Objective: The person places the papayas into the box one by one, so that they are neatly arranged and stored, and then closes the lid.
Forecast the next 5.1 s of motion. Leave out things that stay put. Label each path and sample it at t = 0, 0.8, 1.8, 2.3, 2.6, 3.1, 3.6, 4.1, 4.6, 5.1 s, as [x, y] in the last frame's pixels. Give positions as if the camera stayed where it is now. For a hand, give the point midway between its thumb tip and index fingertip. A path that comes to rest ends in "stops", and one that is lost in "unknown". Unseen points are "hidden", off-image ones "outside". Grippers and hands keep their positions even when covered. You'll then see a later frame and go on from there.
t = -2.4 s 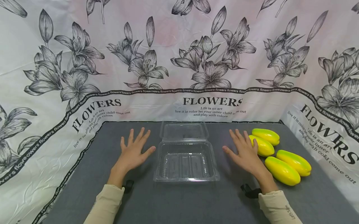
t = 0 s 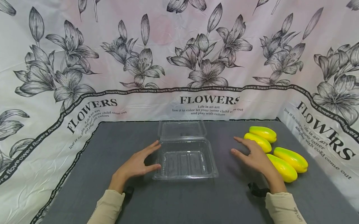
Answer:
yellow-green papaya: [259, 142] [259, 142] [257, 144] [256, 144] [255, 143] [252, 142] [247, 140] [240, 138] [228, 136] [215, 132]
right hand: [235, 144] [257, 137] [259, 138] [258, 139] [257, 138] [253, 138] [249, 137] [242, 136] [231, 134] [218, 130]

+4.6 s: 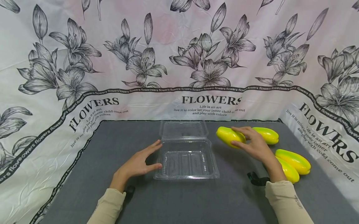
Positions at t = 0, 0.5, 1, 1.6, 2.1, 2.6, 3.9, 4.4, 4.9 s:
yellow-green papaya: [231, 137] [217, 132] [199, 135] [189, 136] [180, 141] [175, 145] [172, 150] stops
right hand: [233, 135] [220, 130] [203, 133] [192, 134] [183, 139] [178, 144] stops

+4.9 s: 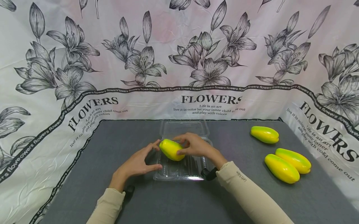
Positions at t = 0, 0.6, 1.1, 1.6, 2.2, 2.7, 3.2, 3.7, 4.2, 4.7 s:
right hand: [178, 146] [187, 143] [199, 142] [208, 142] [220, 144] [237, 146] [258, 148] [272, 152] [277, 159] [273, 162]

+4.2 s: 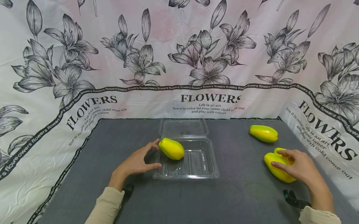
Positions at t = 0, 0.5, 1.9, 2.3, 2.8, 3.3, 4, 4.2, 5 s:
yellow-green papaya: [280, 167] [278, 167] [263, 161] [253, 154] [238, 146] [215, 143] [191, 148] [186, 151] [174, 160]
right hand: [276, 157] [272, 161] [258, 154] [250, 148] [236, 141] [216, 140] [191, 147] [186, 149] [176, 159]

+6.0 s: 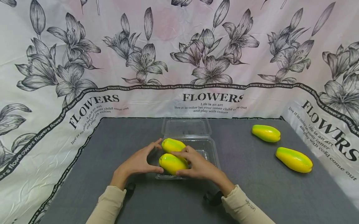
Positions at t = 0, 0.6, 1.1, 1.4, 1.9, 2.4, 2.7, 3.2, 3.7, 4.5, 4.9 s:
right hand: [176, 162] [177, 162] [177, 162] [179, 161] [197, 149] [229, 137] [248, 136] [283, 138] [296, 148] [294, 151] [290, 150]

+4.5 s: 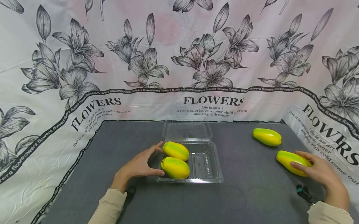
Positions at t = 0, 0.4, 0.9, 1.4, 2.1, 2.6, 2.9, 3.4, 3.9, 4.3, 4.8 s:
yellow-green papaya: [294, 163] [291, 162] [276, 157] [254, 152] [233, 147] [225, 148] [219, 148] [209, 148] [201, 151] stops
right hand: [295, 154] [291, 153] [277, 150] [256, 146] [235, 143] [227, 144] [222, 144] [212, 145] [204, 148] [203, 150] unknown

